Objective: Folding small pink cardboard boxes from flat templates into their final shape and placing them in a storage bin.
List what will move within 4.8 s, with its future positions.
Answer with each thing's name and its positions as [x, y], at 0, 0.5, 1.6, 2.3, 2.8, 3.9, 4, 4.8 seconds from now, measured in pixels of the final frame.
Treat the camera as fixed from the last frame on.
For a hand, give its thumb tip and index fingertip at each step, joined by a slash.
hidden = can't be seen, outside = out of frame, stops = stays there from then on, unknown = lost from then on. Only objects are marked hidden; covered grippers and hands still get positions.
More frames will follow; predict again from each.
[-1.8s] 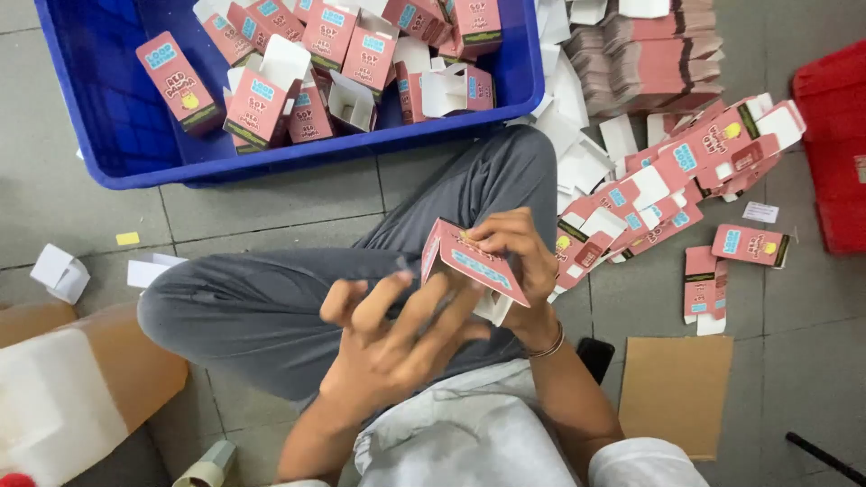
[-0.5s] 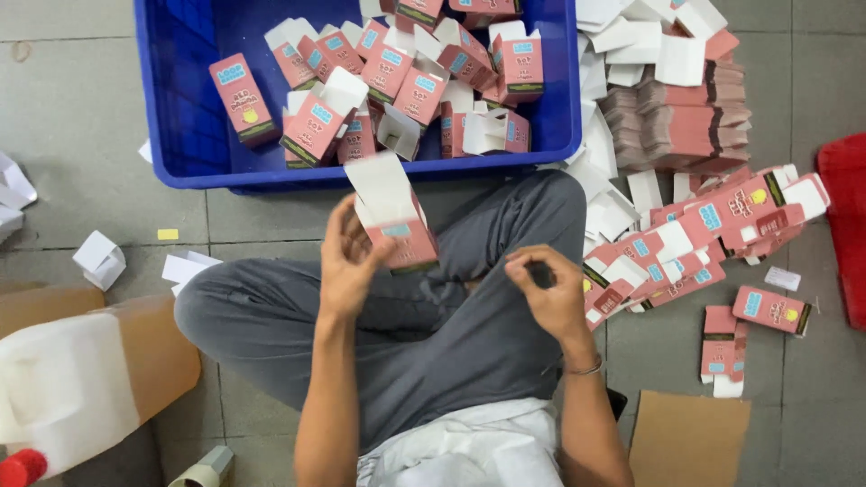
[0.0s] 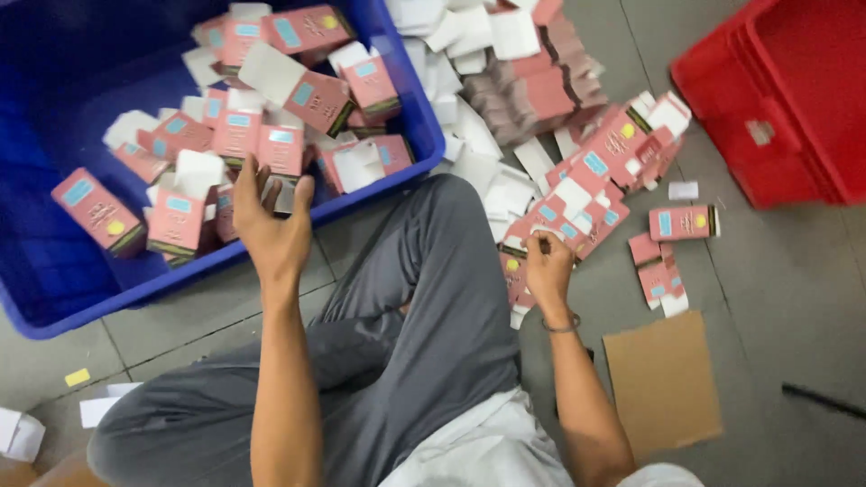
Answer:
pink cardboard box: [520, 264] [530, 246] [477, 296] [420, 369] [384, 387] [346, 405] [347, 417] [417, 405]
left hand: [313, 183]/[249, 156] [388, 243]/[348, 204] [453, 333]/[415, 277] [405, 366]/[395, 343] [409, 368]/[395, 346] [402, 343]/[399, 322] [403, 338]/[399, 314] [381, 337]/[380, 309]
right hand: [530, 239]/[526, 244] [496, 261]/[555, 246] [429, 347]/[492, 270] [398, 361]/[436, 317] [384, 369]/[420, 312] [368, 354]/[424, 326] [368, 348]/[425, 321] [379, 352]/[396, 304]

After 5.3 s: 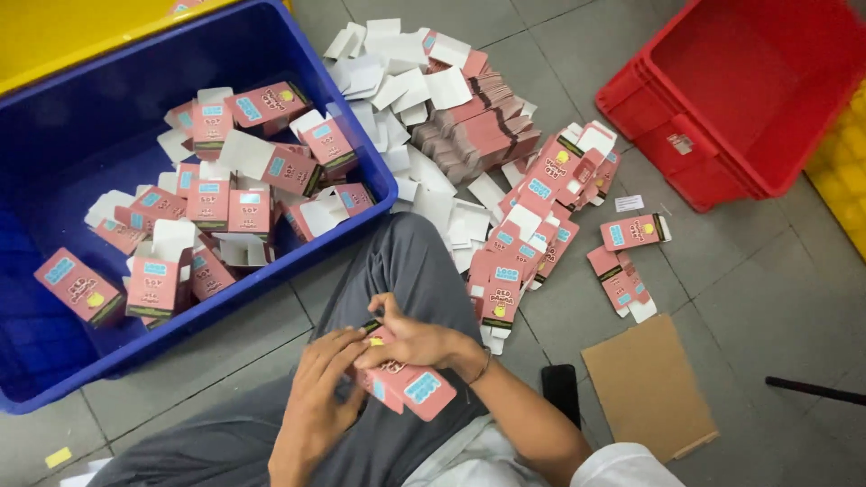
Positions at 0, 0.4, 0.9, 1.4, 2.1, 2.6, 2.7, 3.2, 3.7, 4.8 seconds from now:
pink cardboard box: [399, 372] [395, 320] [414, 312] [391, 301] [391, 301] [391, 301] [391, 301] [391, 301] [391, 301] [390, 318]
white cardboard insert: hidden hidden [447, 199] [462, 198] [494, 207] [390, 304] [387, 314] [393, 329] [382, 362] [398, 338]
left hand: [367, 386]/[367, 342] [405, 341]/[384, 315] [427, 332]/[402, 321] [380, 327]/[350, 307] [389, 316]/[350, 282] [427, 321]/[365, 272] [421, 326]/[371, 282] [428, 359]/[389, 302] [398, 385]/[389, 338] [404, 344]/[398, 310]
right hand: [369, 357]/[372, 313] [445, 238]/[451, 240] [445, 214]/[460, 192] [477, 199]/[480, 184] [518, 198]/[533, 184] [425, 306]/[461, 294] [420, 313]/[454, 294] [406, 358]/[410, 282] [416, 380]/[426, 299] [387, 350]/[413, 312]

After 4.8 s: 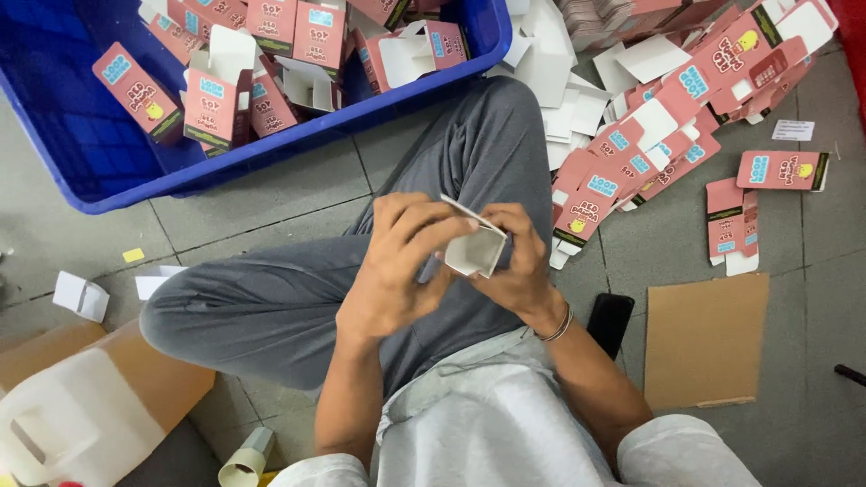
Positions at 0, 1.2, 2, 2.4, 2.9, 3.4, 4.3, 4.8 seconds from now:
pink cardboard box: [476, 243] [460, 253] [410, 146] [329, 54] [332, 67] stops
pink cardboard box: [590, 202] [590, 202] [590, 202] [595, 199] [606, 203] [601, 199] [485, 239] [455, 167]
left hand: [471, 258]/[476, 220] [466, 291]/[471, 265] [417, 215]/[376, 151] [373, 144]/[332, 109] [435, 211]/[412, 176] [442, 233]/[422, 194] [449, 289]/[439, 200] [440, 272]/[401, 172]
right hand: [446, 254]/[485, 217] [450, 258]/[477, 233] [497, 238]/[533, 167] [554, 192]/[613, 188] [565, 211]/[636, 187] [555, 214]/[630, 188] [494, 290]/[566, 168] [526, 135]/[514, 104]

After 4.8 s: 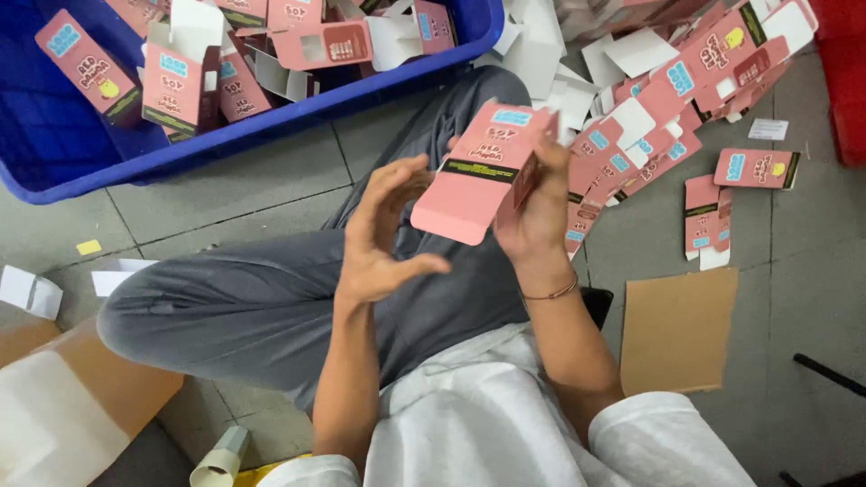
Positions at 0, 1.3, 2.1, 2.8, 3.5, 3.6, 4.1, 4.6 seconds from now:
pink cardboard box: [487, 165] [406, 236] [397, 269] [408, 272] [400, 270] [405, 271] [410, 273] [425, 271]
left hand: [454, 269]/[415, 166] [421, 260]/[372, 231] [375, 303]/[387, 230] [363, 232]/[386, 212] [370, 256]/[395, 224] [388, 261]/[396, 227] [403, 267]/[400, 236] [423, 265]/[421, 236]
right hand: [543, 130]/[524, 96] [420, 275]/[435, 215] [415, 281]/[428, 236] [420, 284]/[425, 201] [413, 276]/[428, 210] [414, 279]/[430, 215] [421, 276]/[441, 225] [433, 263]/[461, 229]

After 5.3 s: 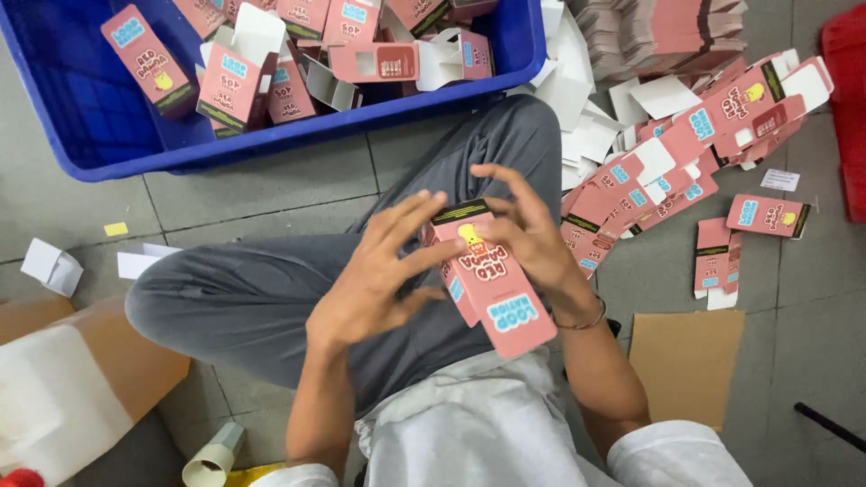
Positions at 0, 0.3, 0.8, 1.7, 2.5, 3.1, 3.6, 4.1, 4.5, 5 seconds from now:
pink cardboard box: [487, 275] [479, 242] [533, 212] [553, 194] [553, 194] [553, 194] [553, 194] [553, 194] [553, 194] [532, 220]
white cardboard insert: hidden hidden [575, 97] [557, 140] [505, 208] [505, 200] [503, 231] [480, 263] [478, 286] [459, 236]
left hand: [443, 287]/[462, 244] [462, 263]/[454, 216] [518, 237]/[498, 217] [515, 186]/[485, 123] [482, 202]/[479, 200] [480, 230]/[470, 233] [483, 249]/[469, 245] [438, 316]/[469, 247] [462, 319]/[500, 252] [471, 272]/[462, 203]
right hand: [484, 227]/[481, 169] [528, 161]/[515, 152] [572, 109]/[604, 91] [572, 166]/[577, 153] [495, 236]/[512, 236] [500, 206]/[523, 232] [492, 246]/[506, 220] [506, 285]/[499, 253] [519, 296]/[508, 269] [497, 247]/[541, 217]

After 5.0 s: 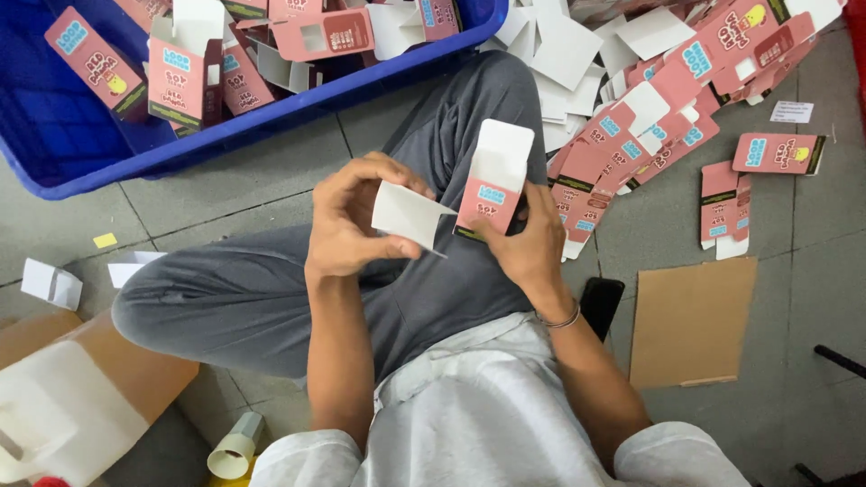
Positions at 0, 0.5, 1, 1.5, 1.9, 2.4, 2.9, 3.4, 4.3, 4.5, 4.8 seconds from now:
pink cardboard box: [492, 189] [485, 221] [458, 247] [454, 243] [433, 247] [412, 212] [185, 52] hidden hidden hidden hidden
pink cardboard box: [582, 168] [582, 168] [582, 168] [582, 168] [582, 168] [582, 168] [582, 168] [584, 168] [516, 232] [494, 250] [441, 246]
white cardboard insert: [409, 216] [451, 240] [463, 276] [455, 253] [449, 236] [443, 217] hidden hidden hidden hidden hidden
left hand: [425, 253]/[408, 181] [465, 264]/[450, 208] [461, 280]/[473, 242] [473, 277]/[474, 256] [453, 274]/[464, 264] [409, 266]/[383, 197] [242, 24]/[225, 24] [325, 112]/[297, 78] [491, 274]/[478, 172] [474, 297]/[469, 188] [460, 287]/[414, 190]
right hand: [469, 220]/[514, 184] [448, 248]/[495, 207] [445, 246]/[481, 229] [445, 270]/[480, 234] [450, 257]/[475, 238] [411, 270]/[458, 176] [529, 157]/[560, 124] [555, 193]/[620, 185] [462, 271]/[569, 183] [433, 287]/[530, 190] [437, 274]/[519, 196]

